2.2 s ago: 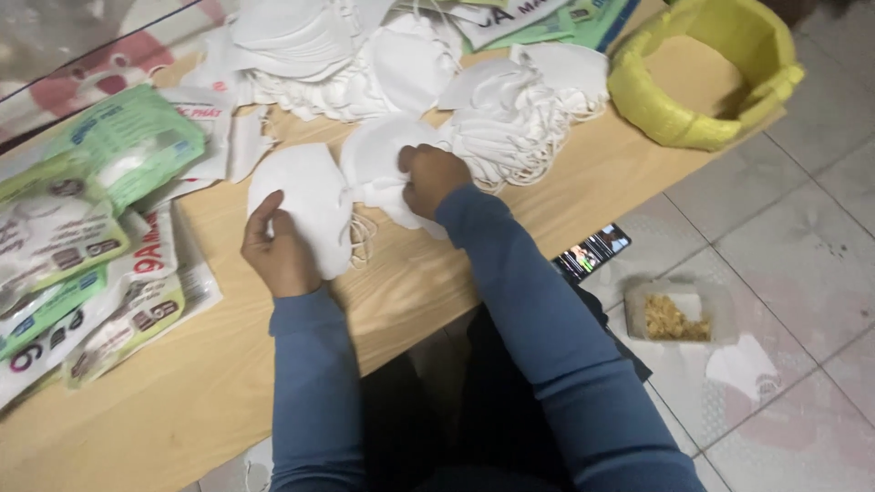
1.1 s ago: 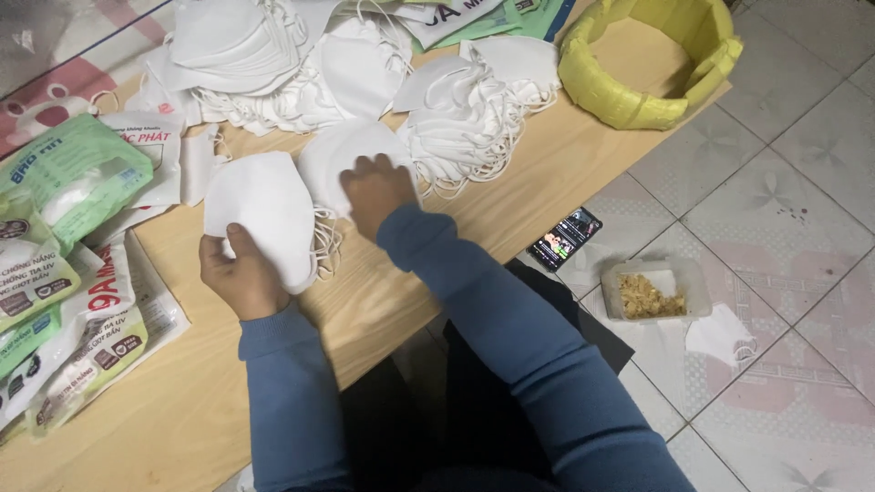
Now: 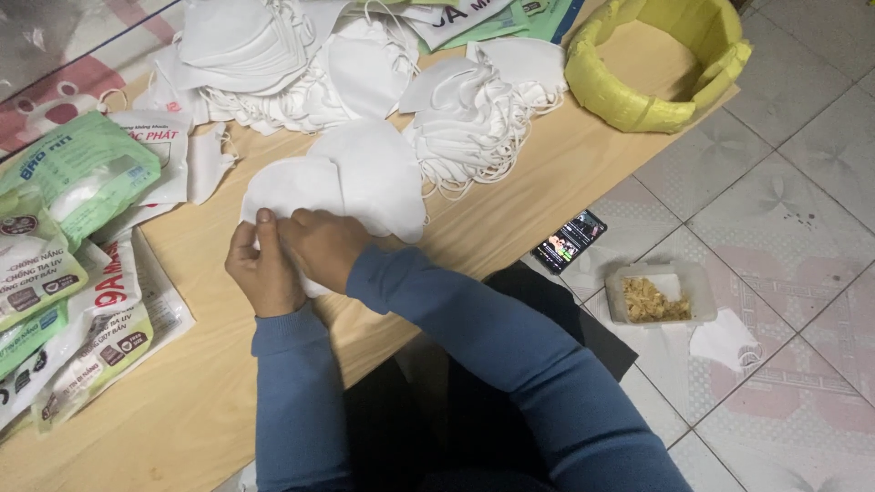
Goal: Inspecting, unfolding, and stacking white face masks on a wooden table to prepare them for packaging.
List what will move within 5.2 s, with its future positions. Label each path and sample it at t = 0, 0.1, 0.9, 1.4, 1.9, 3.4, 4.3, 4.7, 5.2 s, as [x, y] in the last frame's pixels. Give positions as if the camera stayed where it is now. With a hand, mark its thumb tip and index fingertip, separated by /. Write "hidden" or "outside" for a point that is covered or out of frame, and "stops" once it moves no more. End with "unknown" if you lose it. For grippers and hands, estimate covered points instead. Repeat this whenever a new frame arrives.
stack of white face masks: [282, 219] [278, 221] [277, 223] [279, 227] [276, 221] [285, 232] [291, 234] [285, 233] [292, 241]
white face mask: hidden hidden [351, 165] [289, 196] hidden hidden hidden hidden hidden
white face mask: hidden hidden hidden hidden hidden [346, 161] [346, 161] [349, 167] [300, 168]
left hand: [261, 214]/[264, 211] [252, 221]/[254, 215] [242, 227]/[236, 207] [253, 212]/[253, 203] [238, 224]/[199, 208] [240, 219]/[237, 219] [253, 220]/[242, 213] [245, 223]/[233, 211] [250, 219]/[249, 209]
right hand: [296, 240]/[287, 229] [288, 252]/[279, 233] [377, 196]/[372, 186] [295, 225]/[289, 208] [373, 220]/[365, 185] [379, 202]/[374, 180] [380, 196]/[379, 188] [380, 179]/[374, 173] [352, 187]/[341, 175]

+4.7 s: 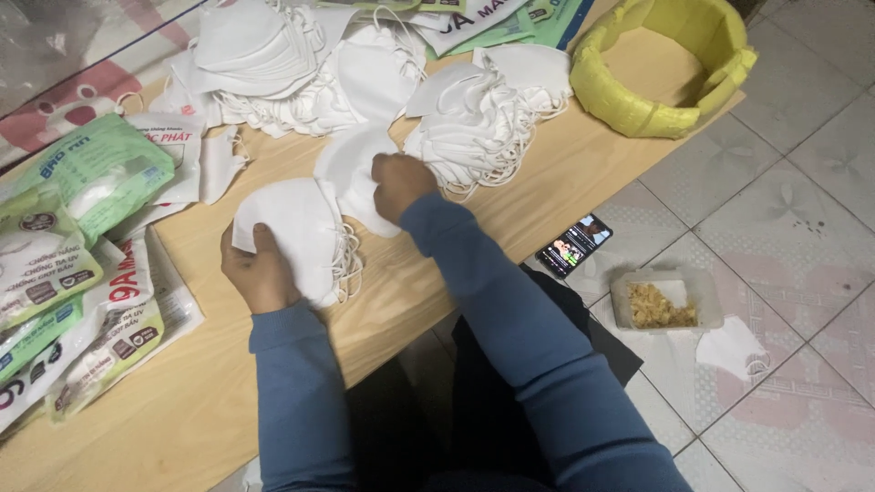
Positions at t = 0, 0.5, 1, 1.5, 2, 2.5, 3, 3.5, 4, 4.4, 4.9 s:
white face mask: [355, 172] [308, 173] hidden hidden hidden hidden hidden hidden hidden hidden hidden
white face mask: hidden hidden [359, 165] [352, 166] [296, 184] hidden hidden hidden hidden hidden hidden
white face mask: hidden hidden hidden hidden hidden [354, 162] [361, 173] [294, 211] hidden hidden hidden
left hand: [255, 226]/[243, 215] [259, 223]/[258, 213] [264, 222]/[260, 219] [270, 219]/[235, 213] [231, 204]/[266, 198] [248, 226]/[258, 222] [261, 226]/[258, 226] [251, 225]/[272, 229] [269, 224]/[270, 224] [231, 237]/[233, 226] [240, 231]/[252, 231]
right hand: [386, 184]/[380, 178] [359, 191]/[348, 180] [367, 205]/[361, 189] [380, 188]/[378, 178] [329, 188]/[328, 172] [370, 206]/[372, 185] [383, 176]/[383, 171] [317, 220]/[315, 215] [363, 217]/[364, 188] [370, 215]/[374, 189] [383, 204]/[381, 203]

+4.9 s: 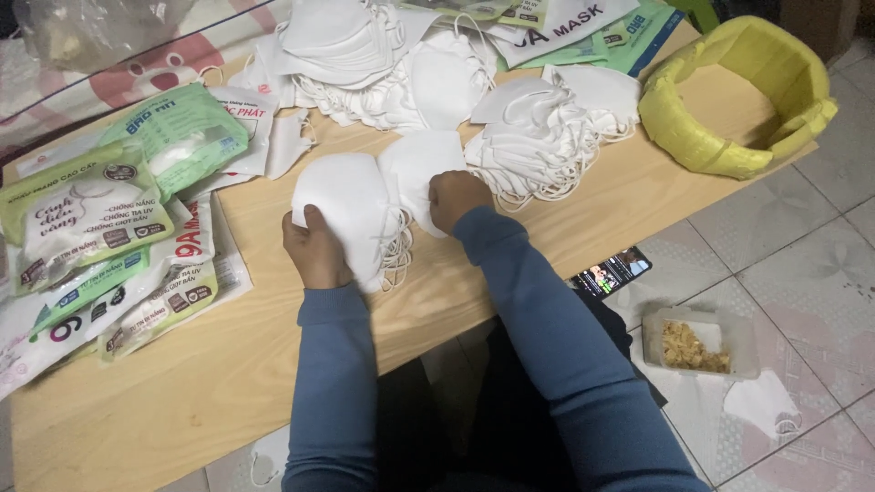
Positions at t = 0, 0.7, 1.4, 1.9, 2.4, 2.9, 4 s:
white face mask: [421, 169] [360, 191] hidden hidden hidden hidden hidden
white face mask: hidden hidden [421, 160] [388, 147] hidden hidden hidden
white face mask: hidden hidden hidden hidden [421, 156] [417, 160] [443, 160]
left hand: [304, 206]/[314, 207] [305, 184]/[321, 177] [336, 206]/[317, 178] [314, 181]/[331, 188] [316, 201]/[313, 201] [324, 204]/[285, 184] [334, 211]/[336, 195]
right hand: [437, 201]/[435, 199] [384, 210]/[383, 207] [433, 201]/[432, 192] [399, 182]/[391, 167] [417, 207]/[421, 187] [431, 197]/[430, 192] [490, 144]/[489, 142]

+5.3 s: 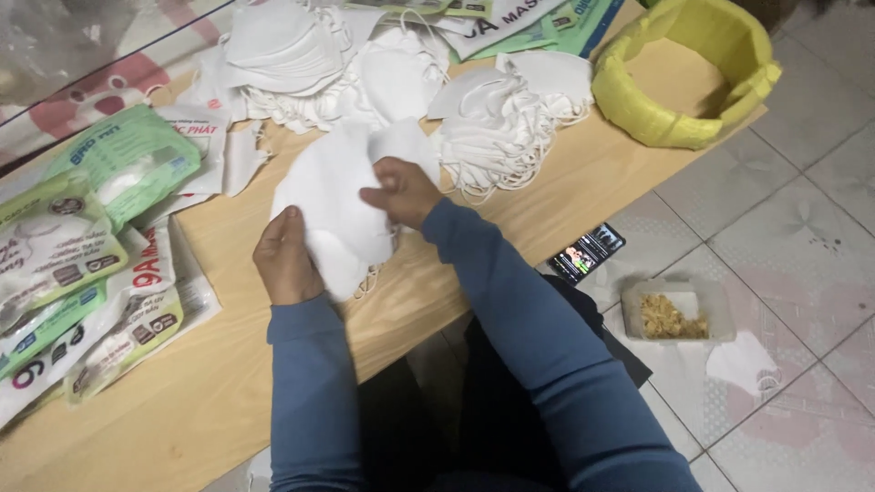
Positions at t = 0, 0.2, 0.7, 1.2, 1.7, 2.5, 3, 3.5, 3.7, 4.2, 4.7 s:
stack of white face masks: [335, 246] [337, 239] [340, 227] [342, 243] [331, 229] [324, 223] [328, 223] [329, 238] [320, 224] [324, 225] [332, 225]
white face mask: hidden hidden [389, 125] [337, 197] hidden hidden hidden hidden hidden hidden hidden
white face mask: hidden hidden hidden [409, 144] [358, 154] hidden hidden hidden hidden hidden hidden
white face mask: hidden hidden hidden hidden hidden [384, 158] [393, 169] [334, 170] [313, 203] hidden hidden
white face mask: hidden hidden hidden hidden hidden hidden hidden hidden hidden [384, 167] [403, 160]
left hand: [288, 210]/[292, 208] [291, 212]/[299, 211] [296, 212]/[300, 217] [271, 207]/[299, 209] [271, 212]/[288, 210] [284, 217]/[250, 207] [285, 219]/[278, 207] [264, 198]/[292, 198] [285, 217]/[289, 218] [289, 218]/[271, 204] [295, 222]/[293, 207]
right hand: [364, 188]/[370, 183] [368, 157]/[373, 181] [430, 109]/[425, 129] [369, 171]/[367, 186] [399, 136]/[398, 134] [391, 173]/[395, 164] [414, 184]/[422, 167] [351, 191]/[357, 181] [332, 227]/[338, 214] [407, 188]/[422, 161] [444, 144]/[443, 141]

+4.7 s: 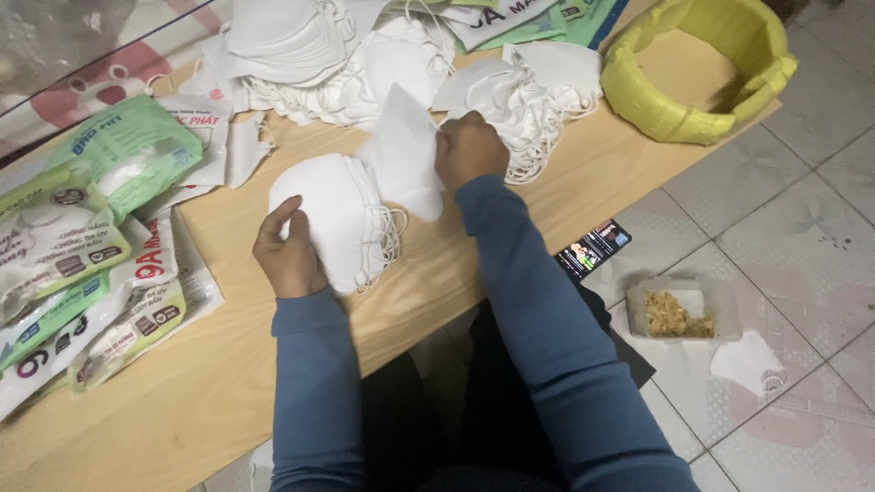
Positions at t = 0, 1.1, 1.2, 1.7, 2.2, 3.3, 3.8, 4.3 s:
stack of white face masks: [332, 219] [344, 245] [339, 236] [350, 240] [350, 235] [352, 241] [344, 231] [350, 236]
white face mask: [405, 153] [334, 173] [335, 187] hidden hidden hidden hidden hidden
white face mask: hidden hidden [392, 150] [342, 166] [341, 191] hidden hidden hidden
white face mask: hidden hidden hidden hidden [389, 144] [334, 152] [327, 175] [327, 183]
left hand: [295, 216]/[292, 201] [288, 210]/[299, 213] [284, 212]/[295, 214] [305, 209]/[313, 216] [303, 206]/[309, 213] [278, 201]/[294, 195] [285, 202]/[296, 201] [265, 202]/[282, 197]
right hand: [446, 137]/[446, 134] [399, 160]/[395, 144] [399, 164]/[401, 136] [373, 165]/[387, 113] [391, 190]/[388, 156] [372, 163]/[374, 161] [373, 193]/[378, 186] [370, 186]/[361, 172]

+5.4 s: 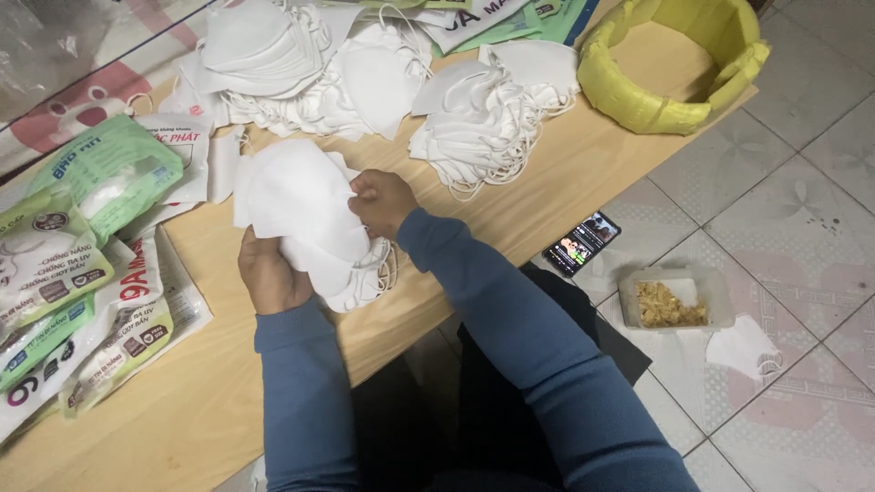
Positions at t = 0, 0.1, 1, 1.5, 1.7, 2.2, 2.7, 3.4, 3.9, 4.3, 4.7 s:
stack of white face masks: [328, 246] [328, 246] [326, 226] [332, 221] [354, 194] [355, 196] [347, 204] [307, 230] [280, 277] [209, 320] [203, 326]
left hand: [268, 212]/[273, 214] [264, 222]/[275, 222] [275, 217]/[281, 217] [284, 212]/[291, 217] [287, 211]/[299, 214] [331, 225]/[252, 186] [287, 227]/[242, 202] [270, 257]/[254, 244] [265, 272]/[220, 269] [185, 327]/[178, 312] [186, 345]/[167, 315]
right hand: [352, 204]/[351, 191] [353, 204]/[352, 191] [356, 200]/[359, 186] [334, 193]/[338, 172] [377, 142]/[386, 121] [383, 145]/[388, 143] [367, 158]/[374, 155] [363, 160]/[362, 158] [288, 247]/[303, 213] [354, 251]/[356, 215] [343, 290]/[332, 245]

